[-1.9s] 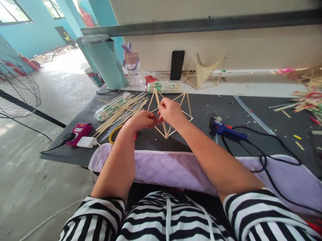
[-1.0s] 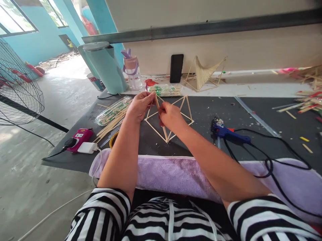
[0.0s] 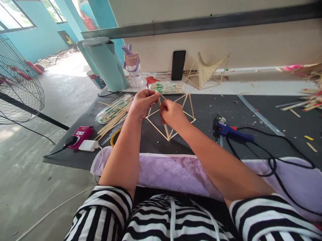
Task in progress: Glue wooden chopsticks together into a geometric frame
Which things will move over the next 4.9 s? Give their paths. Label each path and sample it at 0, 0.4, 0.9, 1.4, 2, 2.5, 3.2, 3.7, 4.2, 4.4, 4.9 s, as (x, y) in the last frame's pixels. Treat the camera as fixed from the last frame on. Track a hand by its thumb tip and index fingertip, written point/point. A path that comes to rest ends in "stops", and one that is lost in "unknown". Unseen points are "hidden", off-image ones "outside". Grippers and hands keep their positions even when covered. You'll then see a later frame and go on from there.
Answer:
left hand: (162, 93)/(157, 95) (161, 93)/(158, 96) (152, 88)/(155, 91) (150, 95)/(154, 94) (148, 95)/(150, 96) (163, 104)/(162, 111) (166, 115)/(165, 118) (167, 115)/(167, 118) (156, 105)/(155, 109) (149, 92)/(149, 89) (157, 90)/(158, 89)
right hand: (161, 108)/(159, 111) (161, 108)/(160, 111) (161, 110)/(161, 112) (160, 110)/(160, 112) (168, 96)/(169, 98) (210, 70)/(205, 72) (182, 84)/(180, 85) (192, 76)/(188, 76) (164, 104)/(161, 102) (161, 108)/(158, 111) (159, 110)/(160, 116)

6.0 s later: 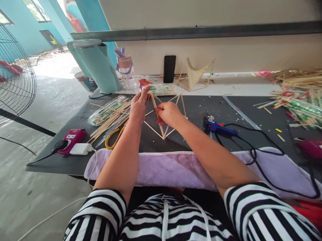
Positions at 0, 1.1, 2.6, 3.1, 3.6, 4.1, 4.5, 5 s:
left hand: (147, 88)/(151, 88) (153, 90)/(155, 92) (151, 89)/(154, 92) (153, 89)/(155, 92) (154, 90)/(156, 92) (153, 91)/(155, 91) stops
right hand: (155, 110)/(155, 115) (156, 111)/(154, 115) (156, 115)/(157, 120) (156, 115)/(157, 119) (156, 116)/(158, 120) (161, 107)/(164, 114) (172, 119)/(174, 123) (166, 130)/(165, 131)

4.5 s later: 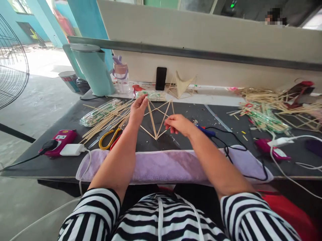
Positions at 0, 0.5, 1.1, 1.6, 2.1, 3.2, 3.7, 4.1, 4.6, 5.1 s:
left hand: (148, 98)/(148, 94) (149, 97)/(149, 95) (146, 96)/(150, 98) (149, 98)/(150, 99) (149, 97)/(150, 98) (150, 98)/(151, 100) (151, 98)/(151, 99) (126, 108)/(126, 109) (123, 118)/(122, 112) (119, 103)/(120, 103)
right hand: (165, 121)/(166, 125) (159, 131)/(158, 132) (157, 135)/(157, 133) (156, 135)/(157, 135) (159, 135)/(158, 134) (156, 137)/(158, 135) (156, 136)/(158, 135) (159, 134)/(157, 132) (162, 130)/(160, 129) (165, 125)/(167, 130)

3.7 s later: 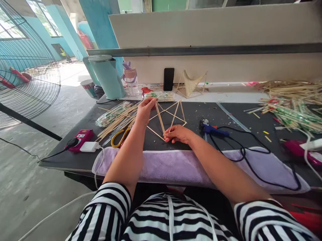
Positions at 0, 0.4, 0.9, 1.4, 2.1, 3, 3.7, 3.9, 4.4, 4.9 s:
wooden chopstick: hidden hidden hidden (129, 108) (161, 109) (169, 108) (157, 90) (159, 86) (156, 93) (150, 92)
blue hot glue gun: (211, 130) (211, 130) (211, 130) (211, 130) (211, 130) (211, 130) (211, 130) (211, 128) (217, 107) (195, 123)
left hand: (157, 98)/(158, 100) (135, 109)/(135, 110) (132, 118)/(132, 113) (128, 104)/(129, 105) (158, 94)/(153, 96) (171, 106)/(174, 95) (167, 98)/(171, 98) (168, 99)/(171, 95) (160, 92)/(163, 92) (154, 91)/(157, 96)
right hand: (163, 136)/(165, 135) (166, 134)/(164, 131) (170, 130)/(167, 129) (172, 124)/(175, 129) (171, 133)/(167, 137) (190, 124)/(194, 133) (216, 118)/(213, 112) (217, 134)/(212, 123) (207, 117)/(206, 113) (185, 130)/(186, 132)

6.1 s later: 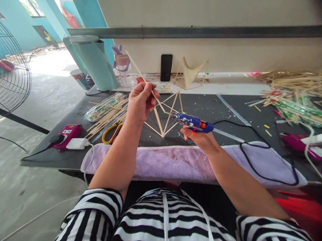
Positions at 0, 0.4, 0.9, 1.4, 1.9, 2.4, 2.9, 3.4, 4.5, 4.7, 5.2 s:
wooden chopstick: (146, 82) (147, 83) (171, 110) (173, 116) (173, 117) (172, 117) (172, 117) (172, 110) (171, 102) (170, 105) (170, 99)
blue hot glue gun: (193, 122) (193, 122) (215, 109) (218, 108) (217, 108) (215, 109) (214, 109) (220, 107) (206, 118) stops
left hand: (150, 79)/(154, 86) (151, 80)/(154, 88) (176, 112)/(172, 118) (178, 120)/(173, 124) (178, 121)/(172, 125) (177, 121)/(172, 125) (177, 120)/(174, 126) (178, 113)/(173, 119) (176, 108)/(173, 113) (176, 109)/(173, 115) (172, 108)/(171, 111)
right hand: (177, 130)/(185, 130) (178, 130)/(183, 129) (200, 114)/(197, 120) (201, 112)/(201, 121) (200, 111)/(200, 120) (199, 111)/(200, 120) (198, 111)/(200, 119) (208, 103)/(206, 110) (199, 114)/(197, 116) (173, 107)/(170, 106) (166, 95)/(168, 98)

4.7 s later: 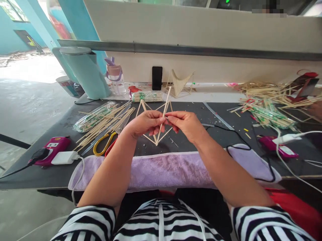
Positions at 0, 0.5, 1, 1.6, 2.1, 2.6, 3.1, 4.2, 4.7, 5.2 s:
wooden chopstick: (164, 115) (162, 110) (157, 113) (156, 115) (156, 115) (155, 116) (152, 118) stops
left hand: (169, 119)/(166, 124) (165, 117)/(164, 120) (144, 110)/(142, 114) (150, 131)/(147, 131) (149, 132)/(148, 132) (150, 131)/(150, 130) (150, 126)/(150, 127) (144, 102)/(143, 102) (144, 102)/(144, 102) (145, 100)/(143, 103)
right hand: (166, 117)/(163, 116) (159, 105)/(161, 108) (151, 111)/(157, 115) (151, 114)/(156, 117) (150, 115)/(156, 118) (153, 114)/(155, 118) (152, 116)/(151, 120) (151, 117)/(147, 118) stops

